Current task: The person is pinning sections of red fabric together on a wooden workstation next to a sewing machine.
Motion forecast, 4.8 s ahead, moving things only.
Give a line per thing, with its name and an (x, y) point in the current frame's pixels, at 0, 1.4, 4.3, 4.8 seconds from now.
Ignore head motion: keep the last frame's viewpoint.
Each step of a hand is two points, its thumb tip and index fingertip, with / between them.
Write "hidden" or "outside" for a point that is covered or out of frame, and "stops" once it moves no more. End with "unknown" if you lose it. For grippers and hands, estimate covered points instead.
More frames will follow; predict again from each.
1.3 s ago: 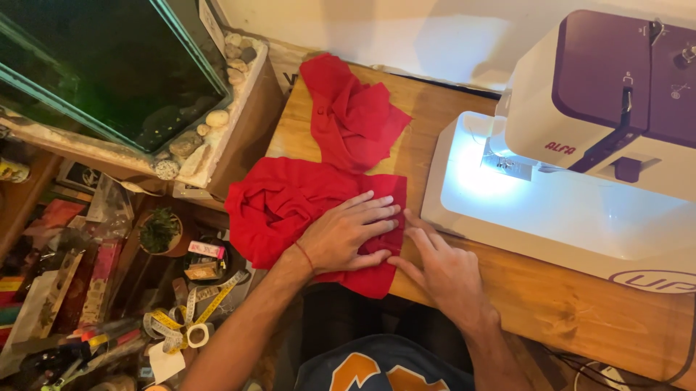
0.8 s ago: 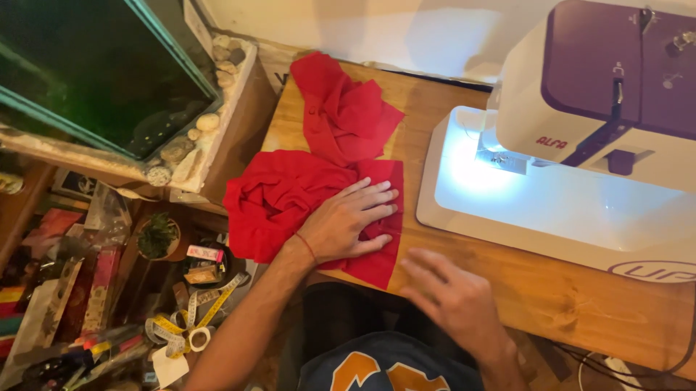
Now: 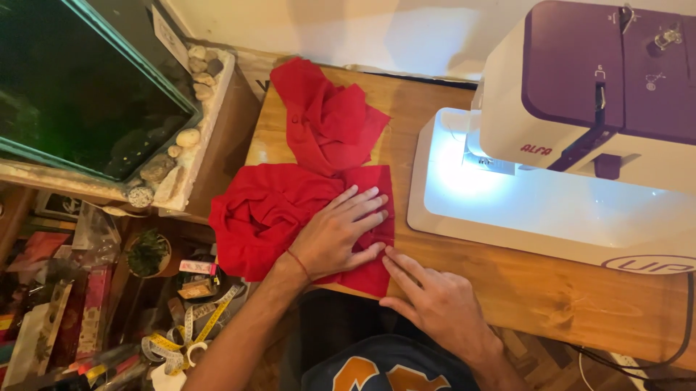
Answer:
large red fabric garment: (302, 220) (330, 207) (330, 183) (318, 203)
left hand: (381, 245)/(384, 216) (392, 247)/(395, 214) (404, 232)/(400, 208) (389, 238)/(392, 198)
right hand: (380, 300)/(385, 258) (391, 276)/(385, 262) unknown

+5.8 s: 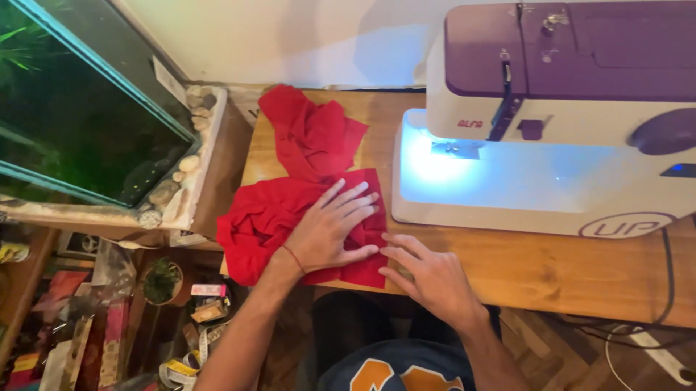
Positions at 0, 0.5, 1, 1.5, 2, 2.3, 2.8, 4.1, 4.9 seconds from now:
red fabric strip: hidden outside outside outside (569, 353) (416, 334) (389, 307) (366, 309) (384, 305)
left hand: (376, 248)/(375, 212) (373, 262)/(375, 210) (396, 321)/(386, 275) (359, 347)/(342, 300) outside/(527, 377) (381, 306)/(402, 286) (360, 296)/(372, 282) (354, 286)/(346, 284) (390, 325)/(374, 288)
right hand: (384, 270)/(385, 252) (561, 317)/(558, 302) outside unknown

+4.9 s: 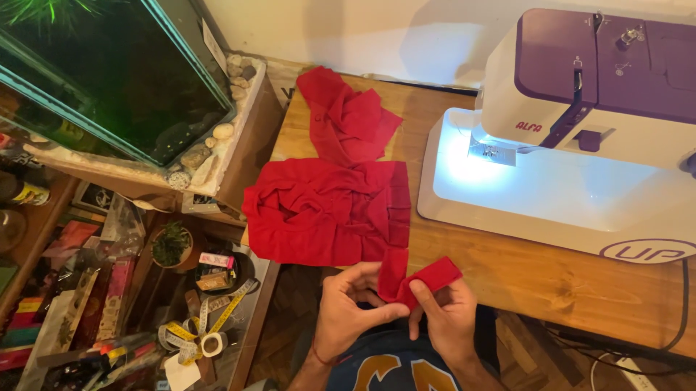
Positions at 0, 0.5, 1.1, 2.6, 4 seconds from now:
red fabric strip: (409, 287) (400, 284) (397, 279) (397, 276) (380, 267)
left hand: (408, 309)/(396, 271) (391, 287)/(373, 255) (389, 280)/(364, 236) (393, 288)/(369, 266) (371, 279)/(342, 254)
right hand: (415, 282)/(417, 290) (421, 286)/(421, 286) (427, 287)/(418, 284) (422, 274)/(437, 231) (393, 267)/(390, 257)

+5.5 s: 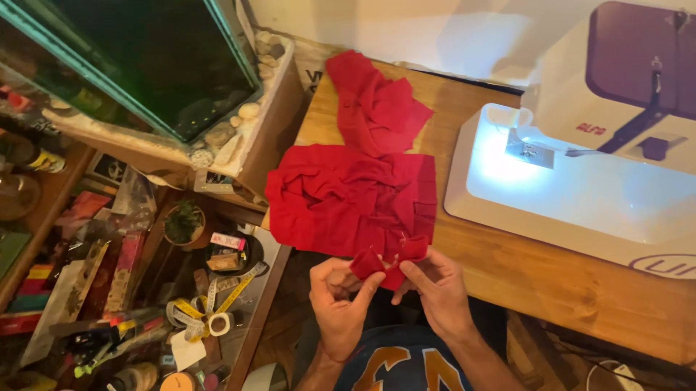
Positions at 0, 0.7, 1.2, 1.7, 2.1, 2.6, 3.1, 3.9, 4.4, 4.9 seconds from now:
red fabric strip: (389, 266) (299, 183) (295, 183) (296, 187) (296, 187) (293, 186) stops
sewing pin: hidden hidden hidden hidden hidden hidden hidden hidden (644, 305) (521, 278)
left hand: (381, 277)/(352, 261) (302, 208)/(264, 199) (293, 220)/(286, 208) (333, 226)/(307, 204) (333, 226)/(304, 204) (335, 226)/(316, 205) (416, 240)/(412, 222) (473, 273)/(470, 257) (436, 183)/(436, 175) (422, 240)/(430, 205)
right hand: (401, 264)/(397, 255) (292, 173)/(297, 160) (295, 178)/(296, 165) (292, 170)/(299, 168) (294, 169)/(295, 170) (383, 168)/(368, 154) unknown

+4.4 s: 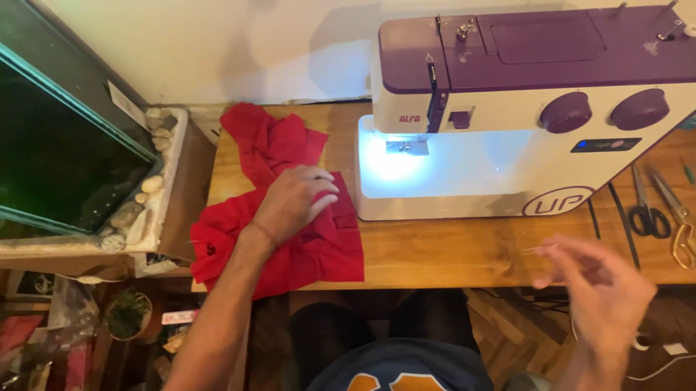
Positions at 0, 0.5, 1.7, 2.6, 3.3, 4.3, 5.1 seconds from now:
large red fabric garment: (280, 239) (278, 241) (284, 253) (278, 252) (274, 246) stops
sewing pin: (530, 251) (430, 262) (344, 256) (329, 238) (333, 226) (327, 225) (328, 224)
left hand: (336, 201)/(336, 194) (342, 256)/(342, 221) (352, 216)/(343, 197) (345, 231)/(339, 209) (345, 223)/(338, 215) (344, 225)/(346, 219) (345, 221)/(347, 214)
right hand: (551, 250)/(558, 239) (437, 268)/(440, 265) (351, 252)/(351, 249) (333, 241)/(334, 241) (329, 234)/(326, 235) (326, 230)/(327, 233) (326, 228)/(328, 239)

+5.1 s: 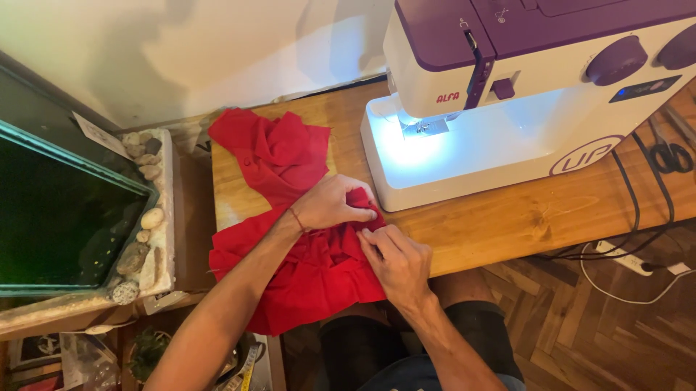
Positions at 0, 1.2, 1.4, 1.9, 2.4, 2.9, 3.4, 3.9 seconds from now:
large red fabric garment: (304, 266) (306, 266) (306, 266) (311, 264) (310, 253) stops
left hand: (377, 218)/(375, 210) (373, 216)/(383, 207) (379, 215)/(386, 203) (377, 211)/(376, 189) (385, 268)/(387, 239) (371, 287)/(380, 238) (387, 310)/(384, 263) (393, 323)/(389, 264)
right hand: (362, 231)/(366, 242) (361, 231)/(362, 232) (362, 230)/(371, 232) (395, 264)/(396, 247) (401, 258)/(391, 249) (394, 262)/(393, 253) (414, 274)/(410, 250) (599, 222)/(602, 211)

